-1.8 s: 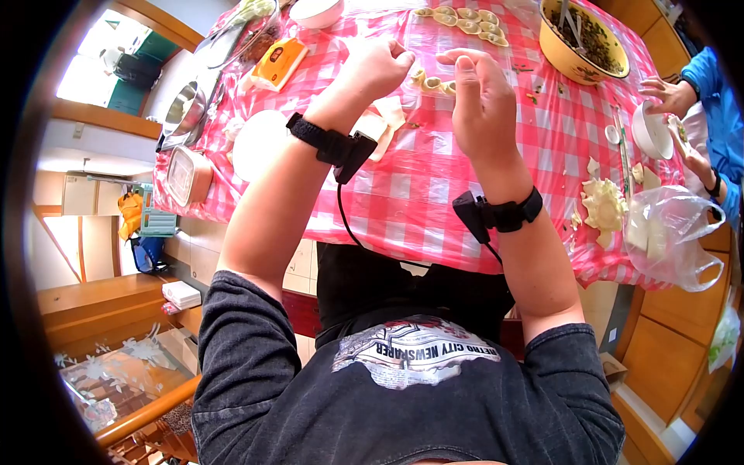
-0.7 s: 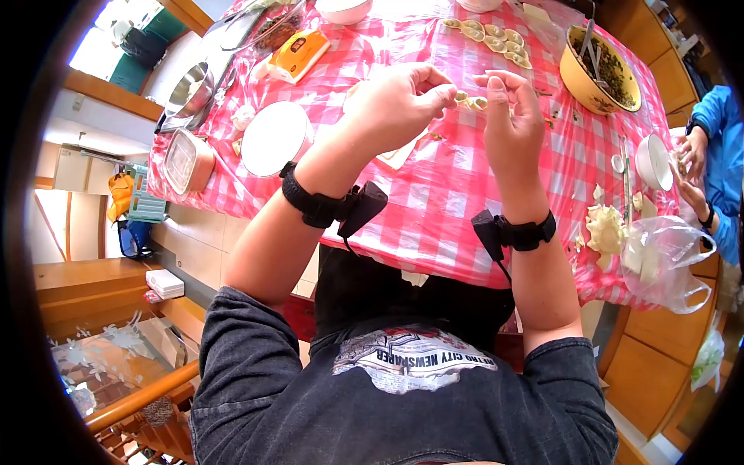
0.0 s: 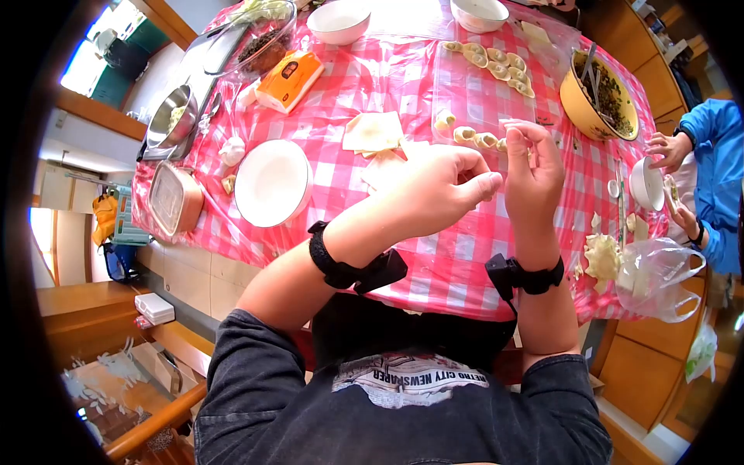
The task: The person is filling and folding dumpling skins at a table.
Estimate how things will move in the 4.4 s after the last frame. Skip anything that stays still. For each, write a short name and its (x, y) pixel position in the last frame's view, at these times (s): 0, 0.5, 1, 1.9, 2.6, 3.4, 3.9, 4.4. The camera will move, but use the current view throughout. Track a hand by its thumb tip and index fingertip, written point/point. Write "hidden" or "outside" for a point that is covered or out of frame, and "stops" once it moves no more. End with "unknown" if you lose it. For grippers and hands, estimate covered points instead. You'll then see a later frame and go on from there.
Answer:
left hand: (493, 184)/(479, 192) (473, 175)/(470, 174) (466, 157)/(461, 156) (483, 205)/(468, 202) (473, 173)/(466, 172) (472, 170)/(466, 171) (471, 171)/(467, 172) (471, 183)/(475, 176)
right hand: (511, 128)/(510, 125) (521, 124)/(514, 121) (516, 130)/(499, 128) (532, 132)/(504, 128) (526, 136)/(499, 133) (522, 136)/(494, 132) stops

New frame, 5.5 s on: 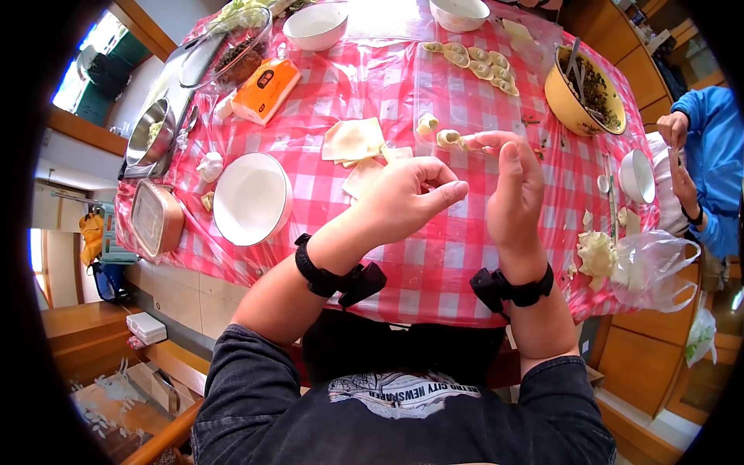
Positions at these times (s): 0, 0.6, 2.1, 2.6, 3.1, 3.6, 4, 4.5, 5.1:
left hand: (461, 187)/(456, 189) (455, 170)/(462, 167) (421, 105)/(418, 104) (427, 88)/(416, 102) (433, 81)/(420, 100) (445, 84)/(429, 98) (454, 93)/(435, 101) (468, 88)/(447, 107) (452, 89)/(429, 101)
right hand: (513, 139)/(482, 136) (521, 141)/(486, 134) (533, 128)/(504, 121) (531, 129)/(504, 124) (531, 128)/(502, 125) (526, 127)/(495, 125) stops

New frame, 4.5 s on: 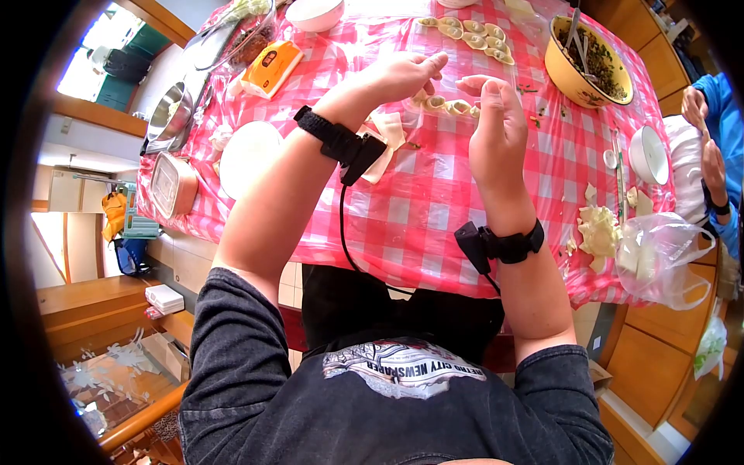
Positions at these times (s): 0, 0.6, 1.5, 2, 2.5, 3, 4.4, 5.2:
left hand: (448, 54)/(435, 76) (436, 57)/(420, 72) (417, 99)/(419, 74) (419, 94)/(421, 71) (415, 93)/(428, 68) (412, 91)/(420, 65) (343, 134)/(337, 124) (352, 118)/(346, 112)
right hand: (492, 80)/(467, 82) (488, 79)/(467, 81) (487, 80)/(465, 84) (488, 80)/(467, 82) (487, 80)/(466, 82) (489, 81)/(466, 85) (443, 96)/(443, 98) (448, 93)/(447, 93)

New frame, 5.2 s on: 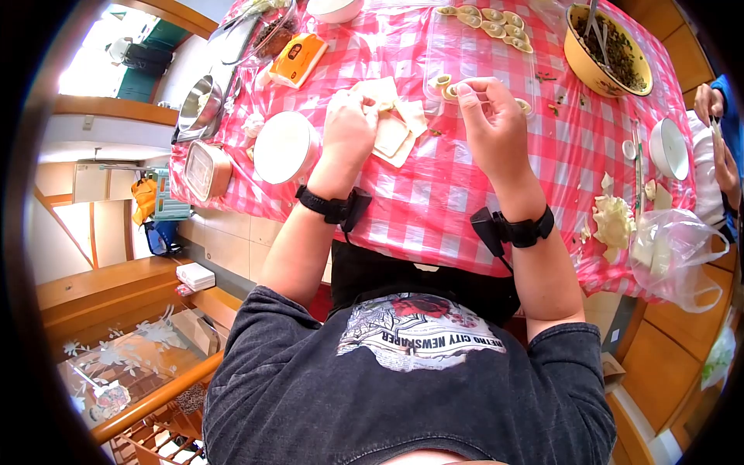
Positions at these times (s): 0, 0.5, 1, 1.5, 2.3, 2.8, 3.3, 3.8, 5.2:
square dumpling skin: (389, 135) (384, 134) (378, 142) (376, 153) (381, 159) (398, 167) (365, 171) (368, 170) (362, 167)
left hand: (376, 107)/(371, 101) (354, 100)/(361, 96) (321, 131)/(356, 117) (311, 151)/(345, 131) (314, 149)/(353, 135) (307, 150)/(339, 145) (309, 157)/(362, 135) (292, 154)/(355, 131) (307, 151)/(358, 130)
right hand: (462, 86)/(461, 86) (461, 88)/(459, 86) (445, 82)/(445, 75) (390, 160)/(393, 168) (396, 178)/(391, 186) (393, 172)/(389, 174) (351, 171)/(354, 181) (369, 178)/(376, 193) (323, 231)/(325, 181)

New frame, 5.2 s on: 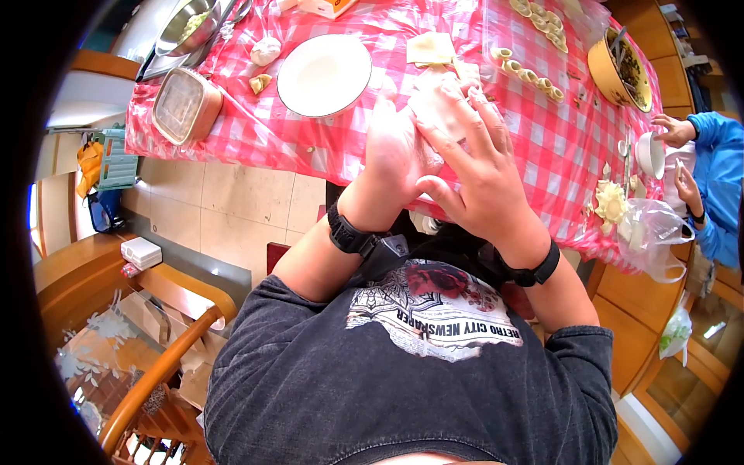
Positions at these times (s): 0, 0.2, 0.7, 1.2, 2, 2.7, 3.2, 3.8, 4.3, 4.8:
square dumpling skin: (439, 114) (433, 113) (419, 110) hidden hidden (417, 114) stops
left hand: (388, 80)/(457, 75) (390, 82)/(452, 75) (382, 83)/(436, 74) (369, 82)/(410, 67) (370, 74)/(412, 64) (386, 87)/(434, 81) stops
right hand: (417, 177)/(425, 119) (427, 165)/(433, 111) (453, 83)/(443, 55) (335, 115)/(334, 83) (318, 95)/(334, 75) (436, 152)/(437, 120) (437, 151)/(438, 121) (428, 168)/(432, 136) (415, 177)/(419, 141) (409, 183)/(412, 146)

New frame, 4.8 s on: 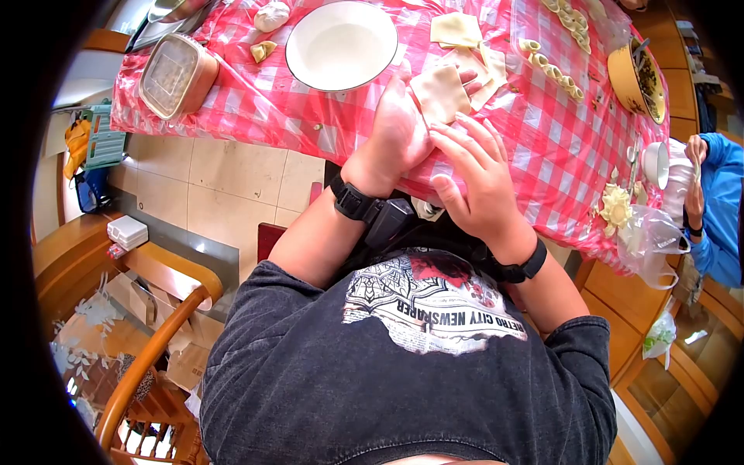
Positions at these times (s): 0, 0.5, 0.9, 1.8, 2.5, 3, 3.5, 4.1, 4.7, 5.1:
square dumpling skin: (441, 95) (439, 94) (440, 92) (440, 92) (436, 98) (437, 99) (477, 92) (566, 97) (567, 80) (565, 79)
left hand: (407, 63)/(460, 65) (407, 62)/(471, 68) (410, 64)/(469, 67) (412, 65)/(466, 65) (412, 63)/(461, 62) (413, 63)/(463, 62) (442, 47)/(497, 55) (558, 37)/(592, 66) (561, 35)/(590, 65) (556, 35)/(586, 62)
right hand: (432, 173)/(437, 133) (428, 164)/(434, 121) (425, 165)/(430, 125) (436, 171)/(438, 131) (466, 149)/(473, 116) (531, 172)/(536, 143) (613, 181)/(615, 161) (662, 136)/(668, 132) (662, 94)/(660, 93) (664, 80)/(662, 82)

